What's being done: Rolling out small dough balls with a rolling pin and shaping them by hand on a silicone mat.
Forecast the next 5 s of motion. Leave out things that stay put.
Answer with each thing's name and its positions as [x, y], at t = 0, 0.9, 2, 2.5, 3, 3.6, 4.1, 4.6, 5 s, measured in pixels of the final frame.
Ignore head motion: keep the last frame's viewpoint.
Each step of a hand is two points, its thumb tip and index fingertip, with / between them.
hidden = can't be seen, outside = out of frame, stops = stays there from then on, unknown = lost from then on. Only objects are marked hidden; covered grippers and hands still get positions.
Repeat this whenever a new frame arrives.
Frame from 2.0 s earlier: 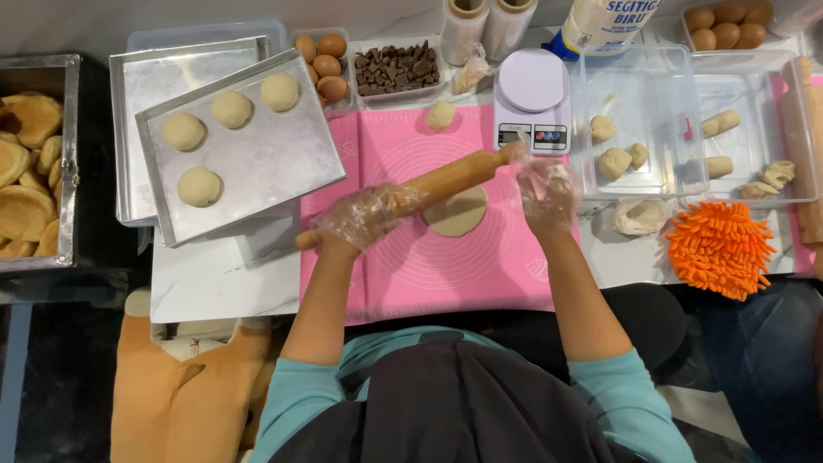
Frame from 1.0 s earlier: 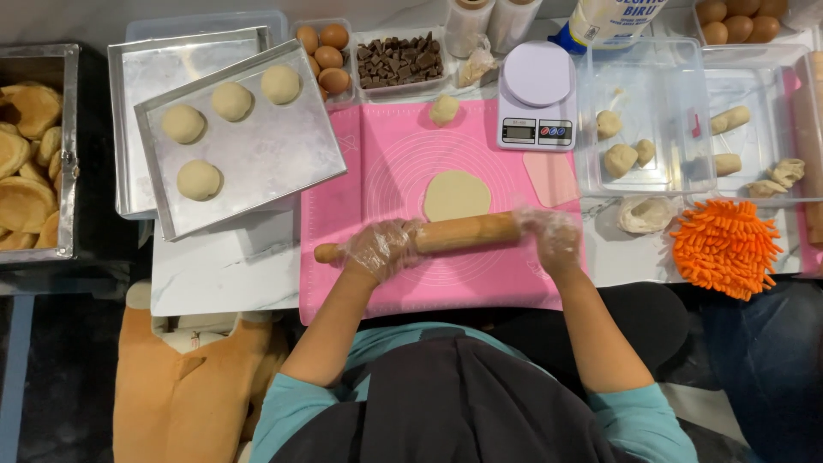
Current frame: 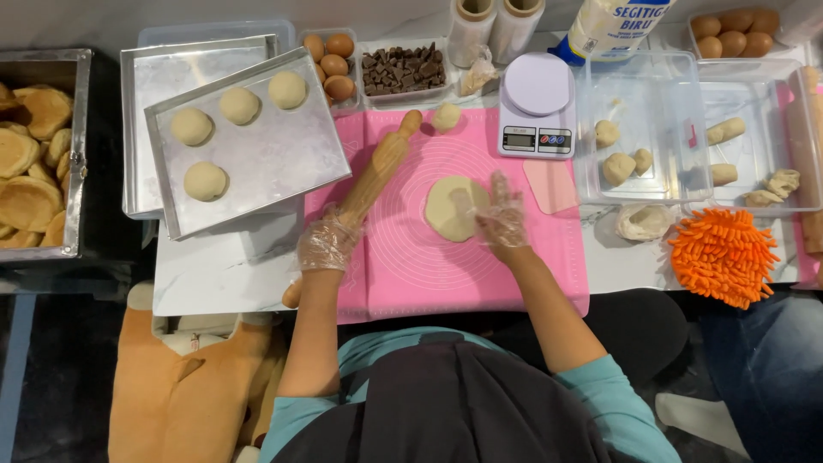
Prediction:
triangular chocolate chunk: hidden hidden hidden hidden hidden hidden hidden [463, 168] [462, 198]
left hand: [361, 230]/[334, 211] [438, 233]/[431, 208] [496, 246]/[484, 242] [398, 56]/[401, 58] [414, 78]/[409, 79] [383, 94]/[397, 84] [411, 75]/[405, 66] [469, 166]/[468, 155] [433, 184]/[438, 178]
right hand: [472, 214]/[481, 192] [490, 199]/[517, 174] [565, 192]/[542, 201] [538, 194]/[525, 215] [531, 188]/[522, 209] [534, 188]/[525, 208] [536, 188]/[526, 208] [535, 189]/[525, 210] [518, 184]/[515, 189]

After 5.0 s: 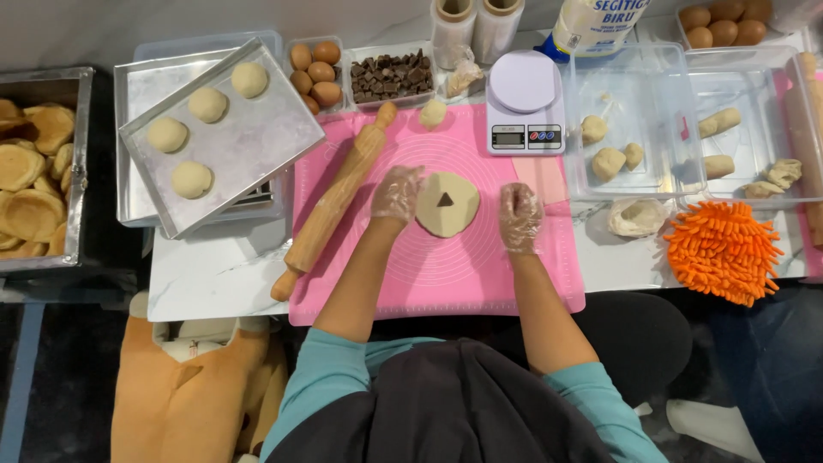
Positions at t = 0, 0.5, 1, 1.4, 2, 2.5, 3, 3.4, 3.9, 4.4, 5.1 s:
piece of pale dough: [446, 205] [449, 208] [453, 203] [452, 227] [452, 218] [445, 221] [445, 227] [445, 232] stops
left hand: [420, 190]/[425, 185] [434, 206]/[424, 207] [433, 205]/[427, 191] [426, 217]/[431, 218] [412, 204]/[438, 197] [426, 194]/[460, 186] [432, 196]/[467, 196] [443, 209]/[462, 214] [440, 204]/[468, 214] [439, 201]/[464, 206] [439, 206]/[462, 195]
right hand: [504, 187]/[502, 193] [461, 210]/[474, 203] [467, 186]/[474, 179] [455, 223]/[458, 216] [453, 219]/[460, 214] [453, 223]/[457, 214] [448, 225]/[448, 210] [454, 227]/[453, 209] [451, 226]/[445, 209] [445, 225]/[443, 218] [442, 232]/[452, 223]

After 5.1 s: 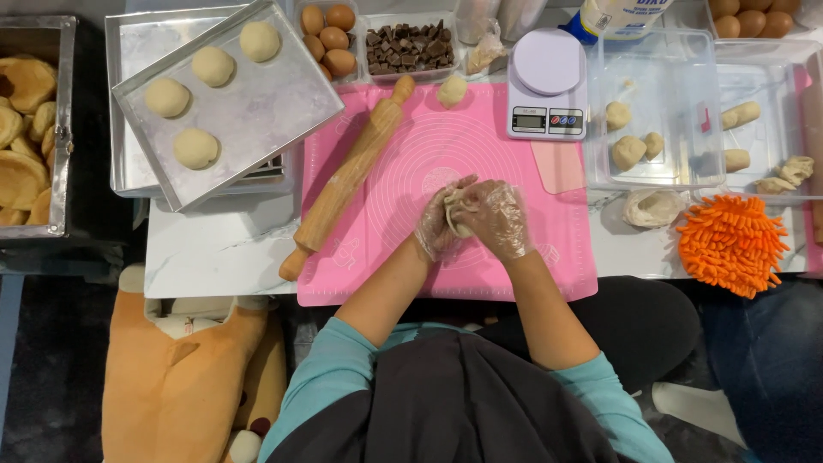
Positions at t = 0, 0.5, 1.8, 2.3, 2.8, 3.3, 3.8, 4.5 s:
piece of pale dough: [457, 213] [461, 216] [451, 196] [461, 199] [459, 201] [458, 206] stops
left hand: [453, 184]/[475, 174] [459, 178]/[465, 187] [452, 178]/[466, 177] [446, 178]/[463, 179] [447, 177]/[460, 185] [462, 188]/[473, 190] [456, 184]/[465, 177] [455, 186]/[465, 166]
right hand: [455, 212]/[466, 203] [463, 208]/[468, 207] [455, 218]/[468, 214] [476, 189]/[485, 178] [471, 197]/[475, 195] [463, 203]/[467, 199] [467, 203]/[469, 199] [459, 211]/[455, 190]

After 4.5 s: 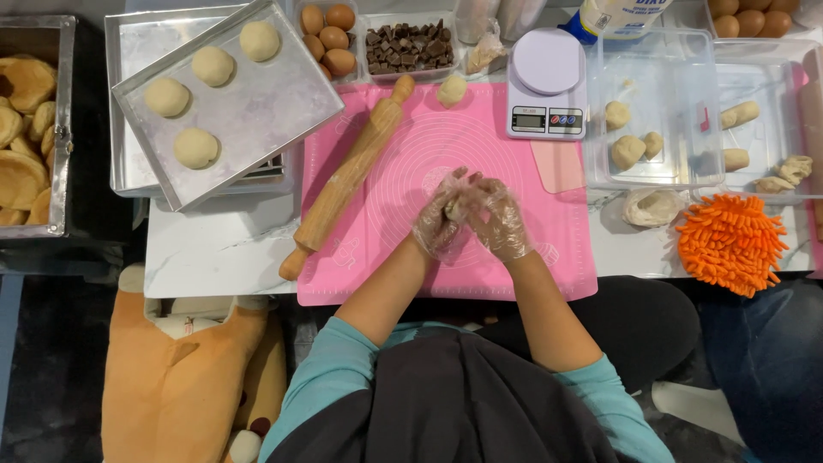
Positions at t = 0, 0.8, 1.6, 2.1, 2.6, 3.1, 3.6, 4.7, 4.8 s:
piece of pale dough: [455, 208] [459, 203] [453, 207] [470, 186] [461, 200] stops
left hand: [456, 187]/[466, 167] [453, 186]/[461, 156] [453, 188]/[462, 156] [404, 181]/[460, 162] [420, 195]/[438, 183] [433, 205]/[438, 177] [450, 206]/[455, 180] [439, 200]/[456, 189] [438, 200]/[449, 188]
right hand: [459, 212]/[456, 191] [449, 212]/[458, 199] [463, 206]/[463, 199] [475, 191]/[480, 173] [459, 212]/[470, 182] [454, 212]/[457, 179] [455, 222]/[465, 185] [449, 219]/[465, 183] [450, 217]/[462, 183]

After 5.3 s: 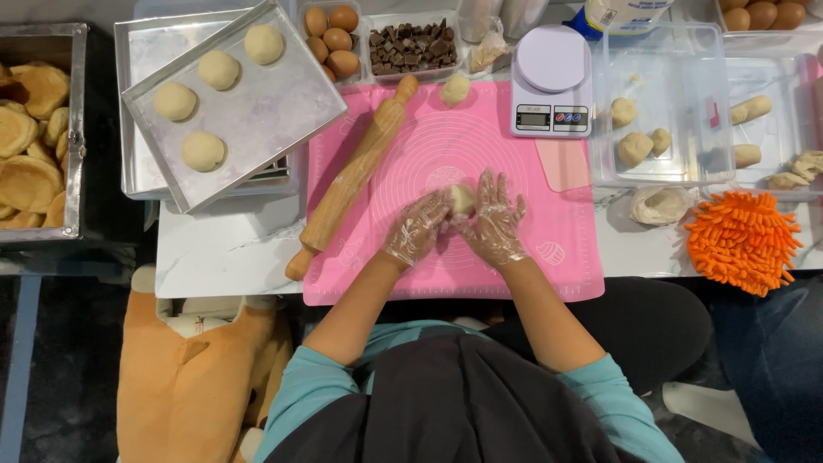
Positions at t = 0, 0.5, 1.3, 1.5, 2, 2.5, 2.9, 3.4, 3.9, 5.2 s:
left hand: [444, 222]/[452, 204] [442, 225]/[447, 185] [441, 210]/[442, 173] [437, 215]/[442, 176] [436, 215]/[443, 196] [433, 216]/[437, 178] [441, 220]/[441, 179] [438, 212]/[437, 170] [431, 207]/[437, 166] [440, 211]/[434, 175]
right hand: [451, 227]/[477, 177] [448, 230]/[484, 187] [460, 222]/[471, 183] [453, 221]/[474, 175] [445, 235]/[457, 187] [440, 227]/[441, 190] [452, 220]/[474, 179] [446, 228]/[479, 179] [466, 210]/[465, 174] [462, 208]/[467, 178]

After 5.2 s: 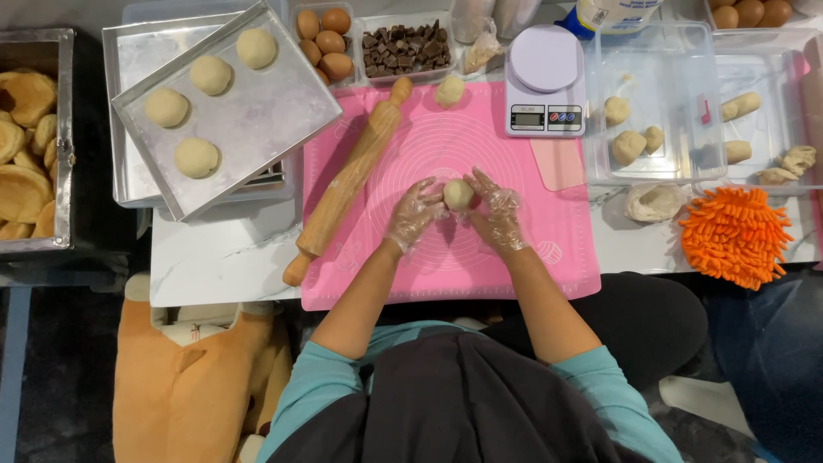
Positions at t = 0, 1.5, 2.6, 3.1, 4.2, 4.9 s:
left hand: [435, 212]/[428, 176] [444, 203]/[443, 173] [437, 210]/[445, 186] [445, 210]/[443, 175] [441, 209]/[440, 190] [442, 208]/[437, 188]
right hand: [457, 209]/[461, 179] [455, 220]/[465, 184] [447, 213]/[459, 178] [451, 220]/[470, 186] [465, 204]/[463, 195] [464, 202]/[467, 197]

